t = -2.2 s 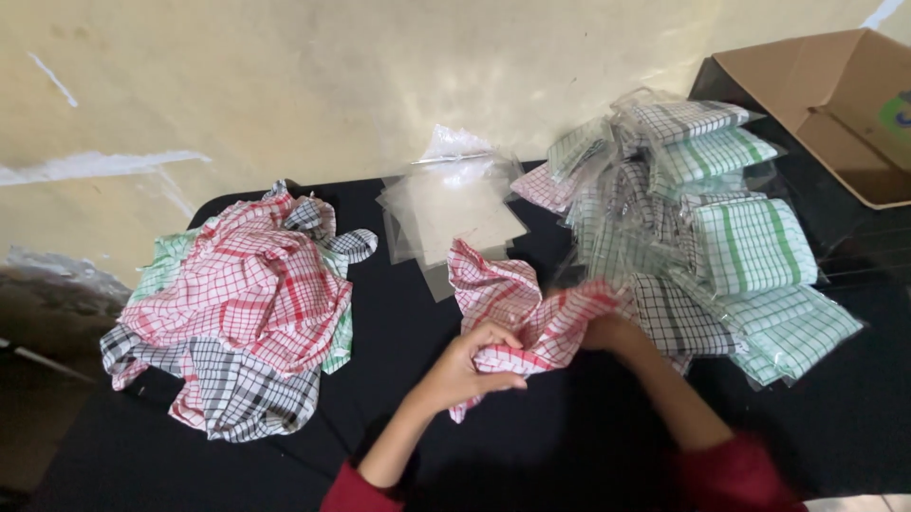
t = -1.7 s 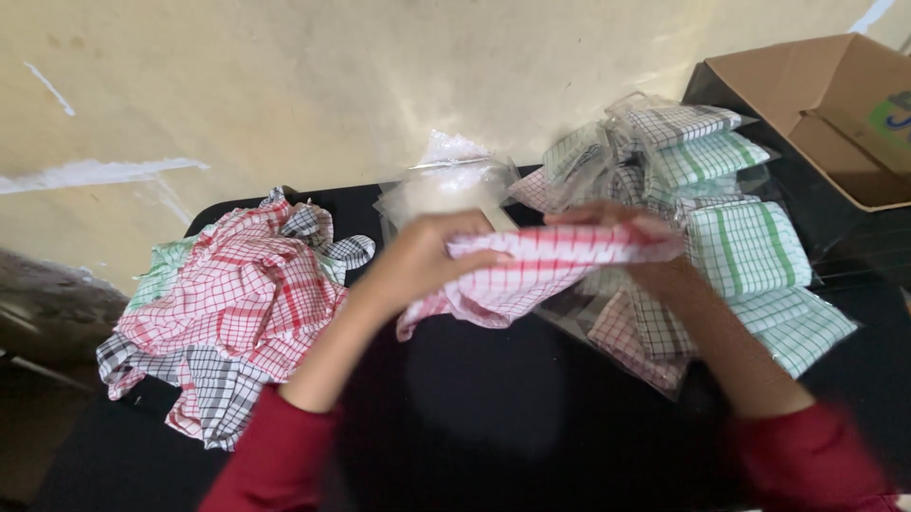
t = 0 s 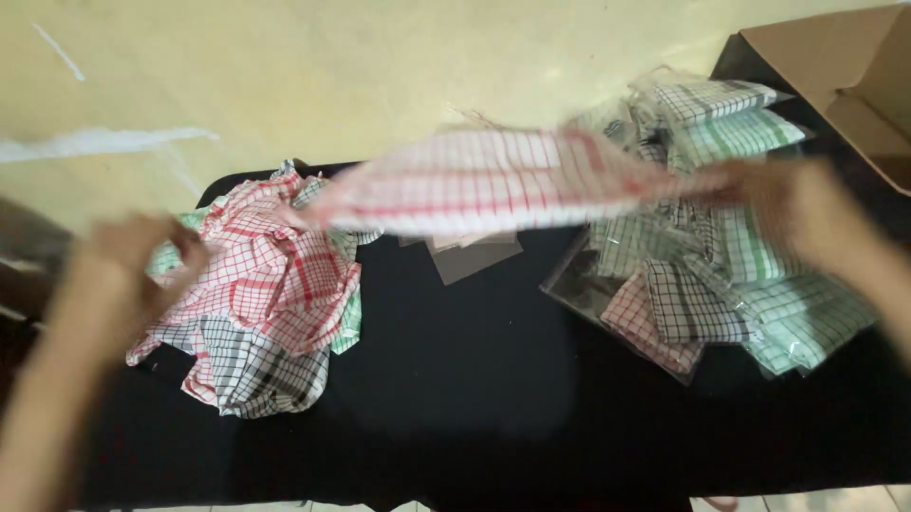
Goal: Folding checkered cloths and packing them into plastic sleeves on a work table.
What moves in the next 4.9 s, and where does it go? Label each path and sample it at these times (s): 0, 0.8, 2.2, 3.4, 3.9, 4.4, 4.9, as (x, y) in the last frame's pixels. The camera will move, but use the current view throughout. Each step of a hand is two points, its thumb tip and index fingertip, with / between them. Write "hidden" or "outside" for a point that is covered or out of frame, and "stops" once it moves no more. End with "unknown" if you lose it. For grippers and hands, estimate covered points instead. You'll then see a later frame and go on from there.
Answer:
red and white checkered cloth: (491, 182) (510, 218) (471, 332) (471, 332) (477, 336) (466, 333) (477, 334)
left hand: (217, 251)/(199, 251) (390, 278)/(399, 264) (411, 385)/(383, 343) (378, 323)/(358, 293) (408, 294)/(397, 271) (426, 243)/(417, 233) (406, 254)/(383, 239)
right hand: (704, 180)/(696, 200) (640, 299)/(630, 293) (547, 404)/(552, 350) (544, 300)/(553, 264) (543, 240)/(533, 221) (489, 248)/(488, 224) (540, 232)/(549, 210)

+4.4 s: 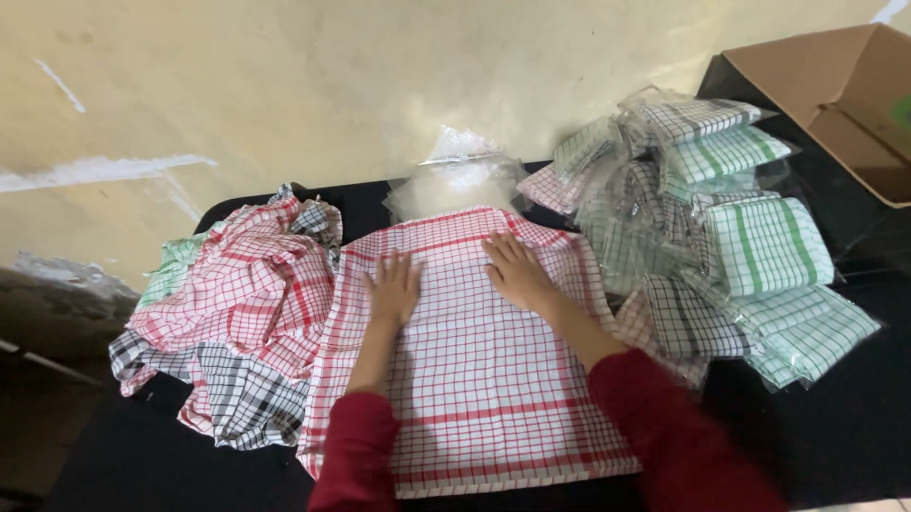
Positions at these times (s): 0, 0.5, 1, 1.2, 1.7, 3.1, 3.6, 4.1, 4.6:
red and white checkered cloth: (464, 350) (475, 350) (470, 348) (470, 348) (470, 348) (484, 417) (472, 386) (469, 378) (470, 372)
left hand: (421, 261)/(412, 250) (402, 272)/(379, 257) (394, 350)/(379, 317) (396, 362)/(374, 327) (385, 465)/(356, 413) outside (323, 338)/(321, 333) (336, 334)/(341, 327) (328, 331)/(333, 320)
right hand: (485, 265)/(483, 241) (535, 247)/(543, 225) (538, 338)/(542, 297) (535, 348)/(541, 304) (581, 435)/(587, 377) (730, 466)/(719, 479) (594, 313)/(584, 305) (585, 294)/(581, 289) (580, 287)/(576, 285)

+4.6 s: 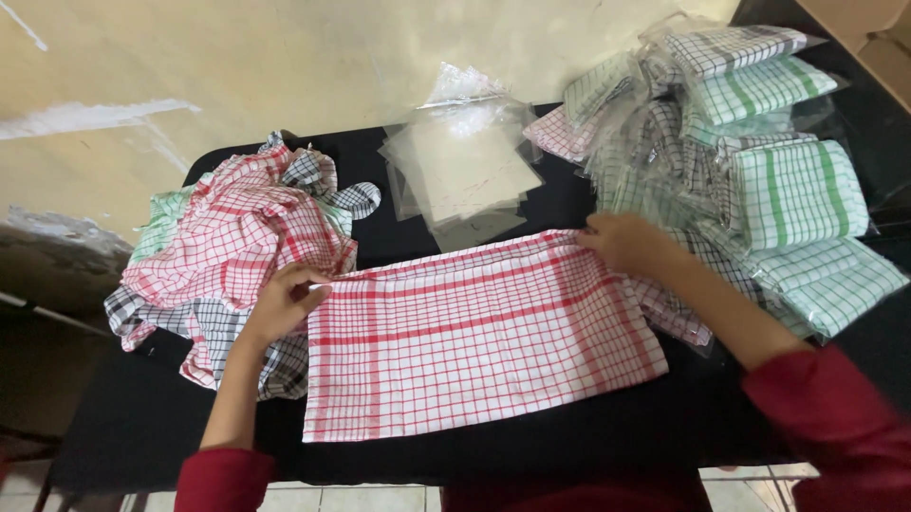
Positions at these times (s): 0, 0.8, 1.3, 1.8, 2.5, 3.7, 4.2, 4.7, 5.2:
red and white checkered cloth: (477, 336) (479, 330) (486, 319) (480, 319) (460, 360) (468, 326) stops
left hand: (328, 294)/(332, 283) (338, 290)/(335, 283) (348, 288)/(340, 273) (312, 314)/(307, 299) (283, 285)/(290, 280) (381, 311)/(366, 279) (497, 369)/(486, 323) (372, 377)/(338, 345) (325, 430)/(331, 386)
right hand: (595, 247)/(590, 245) (589, 220)/(585, 217) (584, 217)/(582, 214) (597, 242)/(596, 225) (618, 261)/(616, 268) (543, 290)/(551, 251) (485, 377)/(480, 329) (571, 363)/(575, 314) (604, 404)/(584, 355)

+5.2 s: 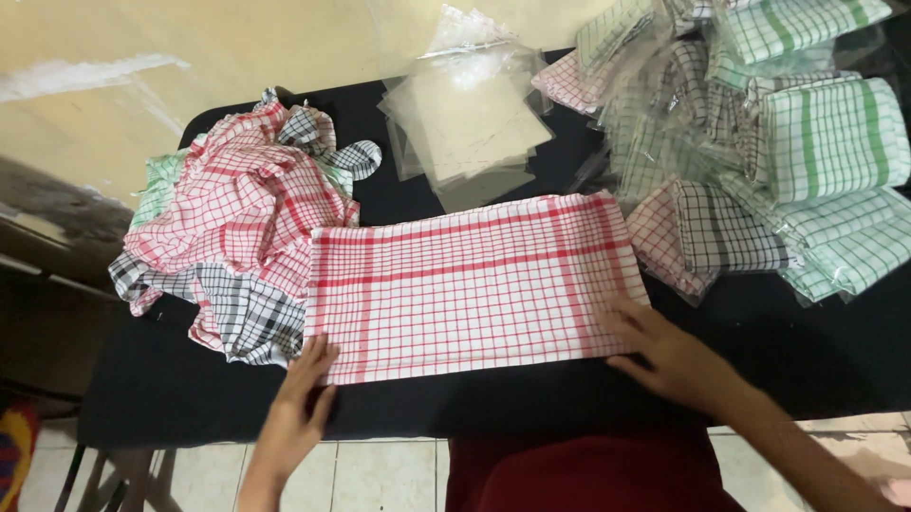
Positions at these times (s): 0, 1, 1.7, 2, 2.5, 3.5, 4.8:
red and white checkered cloth: (470, 290) (486, 338) (481, 323) (481, 316) (479, 318) (478, 319) (406, 200)
left hand: (333, 390)/(337, 347) (310, 451)/(328, 416) (310, 312)/(310, 323) (323, 301)/(313, 304) (329, 301)/(312, 303) (368, 331)/(337, 298) (253, 353)/(251, 333)
right hand: (612, 363)/(594, 315) (702, 387)/(652, 367) (636, 269)/(636, 257) (630, 262)/(639, 255) (515, 321)/(500, 280) (586, 308)/(581, 259) (519, 74)/(527, 86)

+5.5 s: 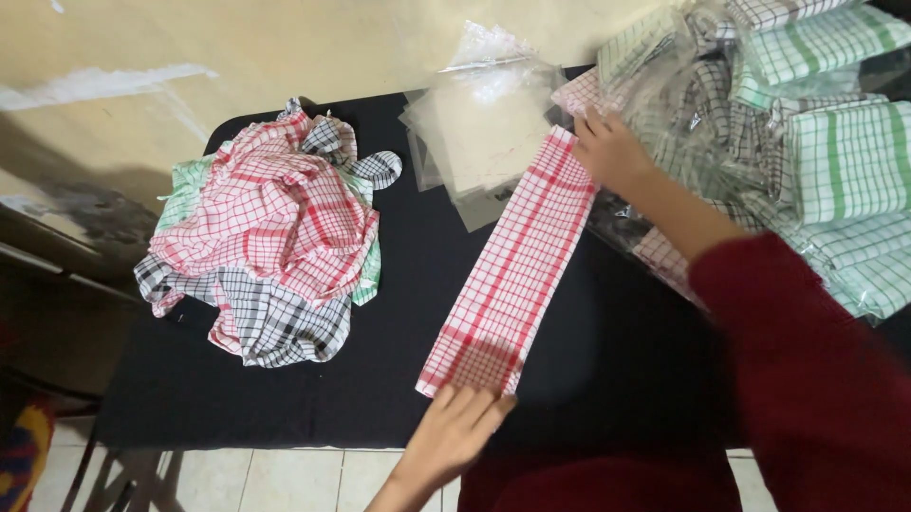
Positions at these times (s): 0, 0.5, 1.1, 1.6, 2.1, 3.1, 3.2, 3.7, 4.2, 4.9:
red and white checkered cloth: (515, 263) (525, 271) (538, 272) (536, 262) (537, 263) (538, 264) (538, 264) (535, 273) (533, 264) (533, 264)
left hand: (485, 411)/(510, 396) (464, 400)/(481, 371) (485, 383)/(492, 330) (488, 327)/(480, 347) (483, 326)/(482, 308) (500, 363)/(520, 331) (501, 370)/(525, 334) (493, 297)/(518, 309) (509, 284)/(510, 297) (502, 283)/(501, 299)
right hand: (586, 149)/(580, 143) (536, 406)/(509, 354) (537, 342)/(531, 335) (561, 330)/(580, 283) (516, 392)/(514, 334) (548, 396)/(536, 330) (552, 392)/(536, 329) (556, 335)/(564, 340) (551, 288)/(553, 285) (567, 288)/(583, 258)

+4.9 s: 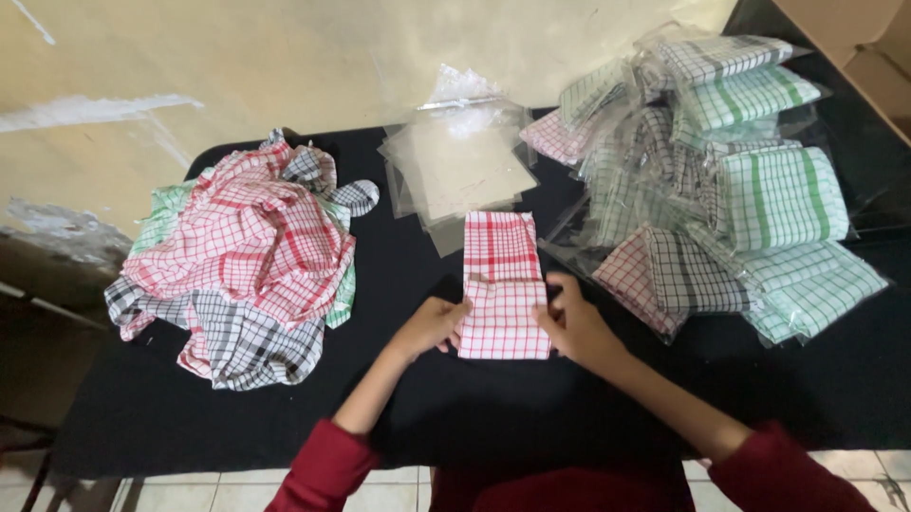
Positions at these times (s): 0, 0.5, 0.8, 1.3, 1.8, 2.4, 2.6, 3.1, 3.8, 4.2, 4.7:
left hand: (475, 307)/(474, 322) (468, 308)/(467, 320) (526, 321)/(514, 300) (519, 344)/(487, 288) (515, 371)/(519, 314) (491, 350)/(513, 317) (496, 342)/(516, 322) (453, 232)/(488, 268) (477, 281)/(475, 287) (474, 284)/(464, 278) (513, 297)/(495, 257)
right hand: (535, 311)/(551, 283) (494, 352)/(496, 295) (500, 354)/(503, 312) (508, 355)/(503, 294) (551, 337)/(550, 278) (562, 338)/(547, 289) (555, 348)/(540, 289) (532, 304)/(533, 300) (514, 285)/(511, 253) (494, 308)/(497, 260) (499, 310)/(495, 263)

